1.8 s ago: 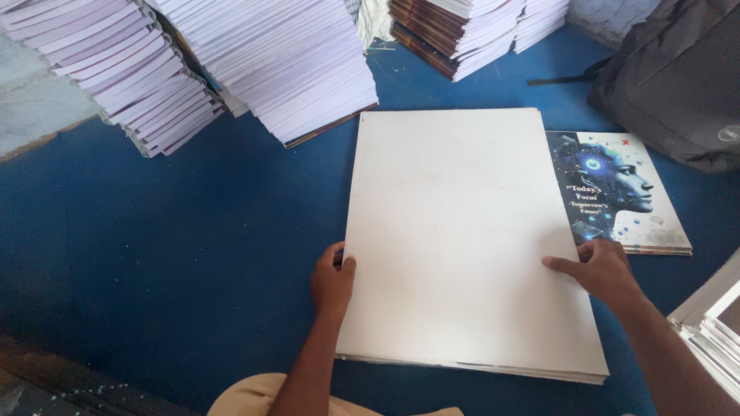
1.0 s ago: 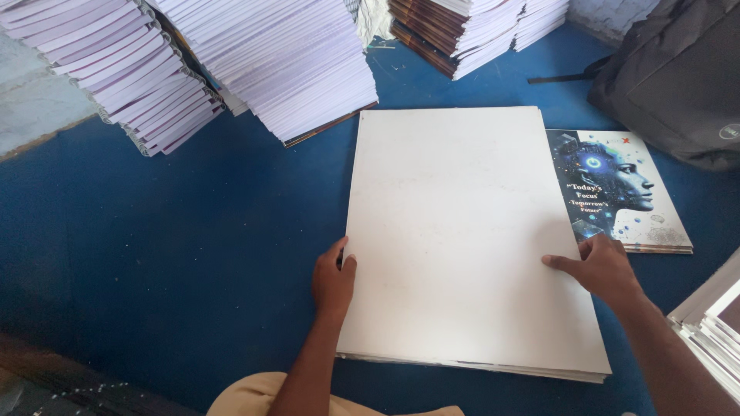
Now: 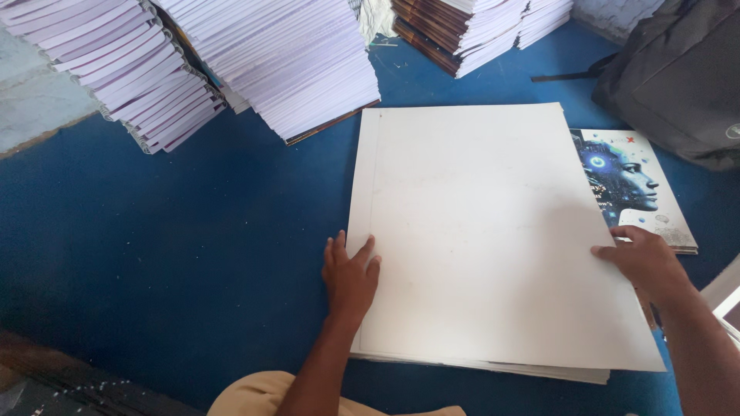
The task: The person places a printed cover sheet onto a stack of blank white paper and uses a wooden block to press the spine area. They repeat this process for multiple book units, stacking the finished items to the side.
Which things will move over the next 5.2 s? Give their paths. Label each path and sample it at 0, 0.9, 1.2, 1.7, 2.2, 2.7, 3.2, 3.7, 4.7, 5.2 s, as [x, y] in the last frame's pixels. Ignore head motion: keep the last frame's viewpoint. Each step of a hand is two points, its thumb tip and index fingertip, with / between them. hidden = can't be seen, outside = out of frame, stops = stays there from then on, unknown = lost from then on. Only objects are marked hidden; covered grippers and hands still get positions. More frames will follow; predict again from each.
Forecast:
printed glossy cover sheet with white back: [491, 231] [509, 230] [519, 229] [528, 228] [525, 224] [506, 226] [486, 227] [497, 222] [477, 211] [466, 207]
left hand: [378, 259]/[371, 238] [392, 261]/[383, 239] [401, 260]/[391, 235] [407, 262]/[397, 236] [411, 260]/[401, 234] [410, 263]/[401, 236] [411, 263]/[401, 234] [413, 264]/[403, 235] [413, 265]/[404, 239] [413, 246]/[412, 258]
right hand: [593, 254]/[612, 239] [621, 239]/[639, 230] [636, 229]/[651, 221] [642, 214]/[650, 207] [633, 207]/[647, 201] [610, 197]/[598, 193] [552, 203]/[559, 180] [504, 216]/[535, 175] [446, 233]/[476, 185] [430, 235]/[457, 189]

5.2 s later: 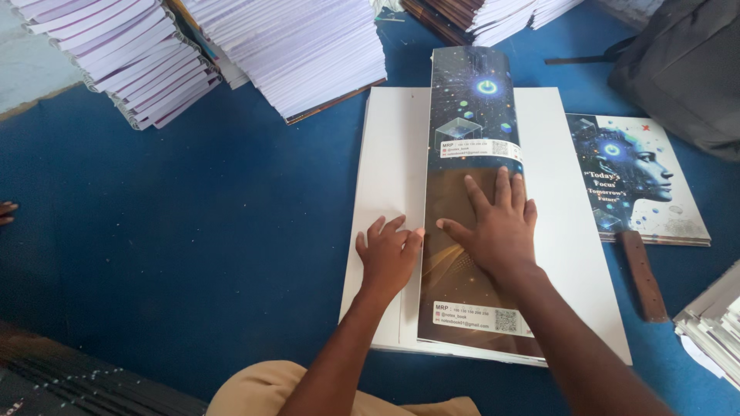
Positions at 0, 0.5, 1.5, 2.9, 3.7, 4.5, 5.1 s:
left hand: [421, 235]/[418, 248] [424, 242]/[415, 250] [422, 226]/[404, 215] [420, 229]/[406, 220] [433, 237]/[431, 203] [452, 225]/[435, 197] [460, 239]/[436, 195]
right hand: [439, 225]/[469, 177] [459, 195]/[480, 166] [465, 195]/[490, 155] [455, 203]/[478, 161] [456, 205]/[476, 164] [456, 210]/[475, 177] [488, 202]/[495, 190]

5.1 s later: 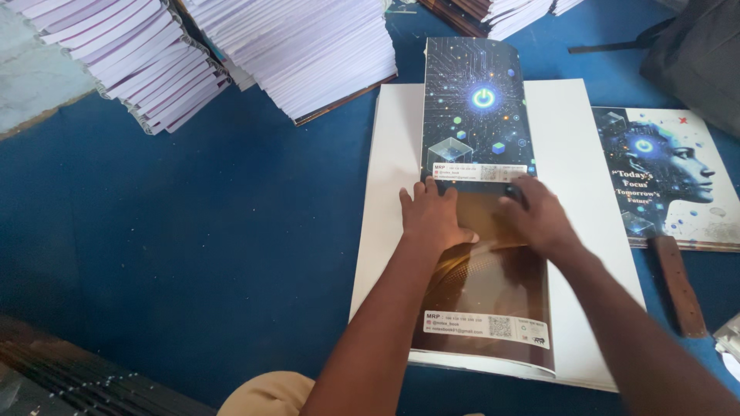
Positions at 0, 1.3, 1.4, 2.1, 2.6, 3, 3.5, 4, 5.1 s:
brown wooden block: [679, 285] [665, 262] [660, 240] [521, 213] [520, 218] [521, 201] [522, 170] [519, 150] [512, 105]
left hand: [474, 242]/[448, 195] [469, 244]/[458, 188] [467, 244]/[458, 189] [477, 233]/[457, 191] [487, 223]/[454, 191] [486, 225]/[462, 185] [488, 223]/[464, 184] [487, 220]/[465, 182] [484, 217]/[460, 179]
right hand: [505, 201]/[513, 188] [643, 252]/[660, 250] [647, 230]/[664, 223] [531, 226]/[524, 202] [533, 230]/[523, 204] [535, 216]/[528, 191] [536, 186]/[527, 164] [532, 162]/[525, 144] [522, 119]/[522, 102]

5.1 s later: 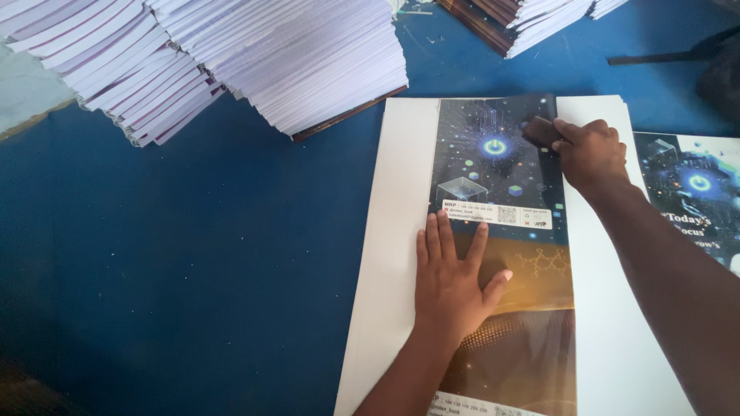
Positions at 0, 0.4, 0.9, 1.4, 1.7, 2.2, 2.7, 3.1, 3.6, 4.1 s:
brown wooden block: [546, 134] [548, 116] [555, 106] [543, 126] [543, 141] [541, 163] [541, 195] [538, 227] [539, 272] [543, 305]
right hand: [556, 144]/[557, 123] [556, 129]/[562, 108] [556, 116]/[567, 97] [551, 139]/[554, 115] [553, 149]/[551, 127] [552, 173]/[550, 149] [554, 208]/[548, 181] [553, 242]/[546, 215] [556, 286]/[547, 255] [563, 322]/[549, 288]

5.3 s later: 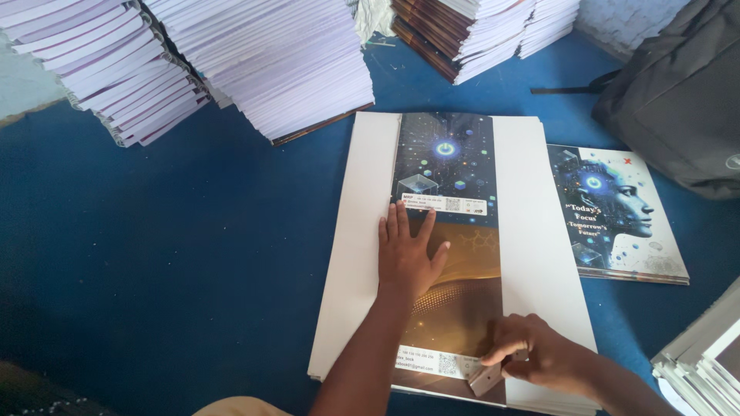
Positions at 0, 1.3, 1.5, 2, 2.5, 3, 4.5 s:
brown wooden block: [490, 376] [481, 324] [483, 295] [487, 259] [511, 248] [597, 249] [634, 287]
right hand: [498, 375]/[480, 363] [491, 334]/[474, 309] [495, 310]/[485, 284] [495, 274]/[498, 252] [512, 261]/[522, 241] [588, 271]/[613, 251] [541, 277]/[571, 273]

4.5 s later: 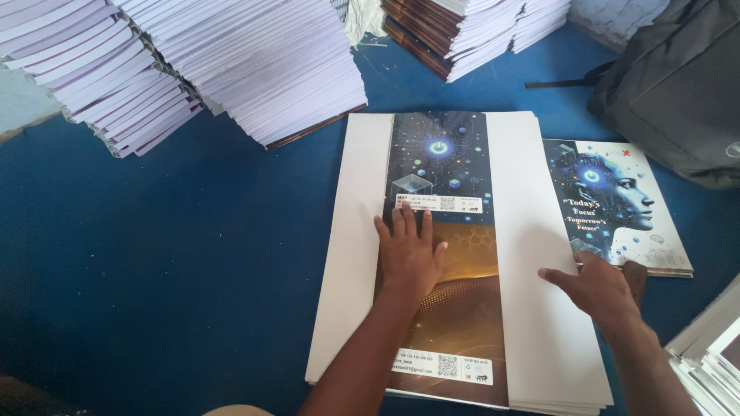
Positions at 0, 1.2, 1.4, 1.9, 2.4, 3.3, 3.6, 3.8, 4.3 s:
printed glossy cover sheet with white back: [441, 235] [440, 238] [440, 231] [407, 185] [332, 195] [113, 184] [128, 222] [178, 258] [184, 262]
left hand: [443, 243]/[425, 211] [511, 255]/[479, 212] [506, 235]/[488, 211] [413, 216]/[413, 186] [290, 204]/[285, 158] [47, 259]/outside [91, 267]/[49, 240] [122, 265]/[96, 245] [141, 287]/[129, 270]

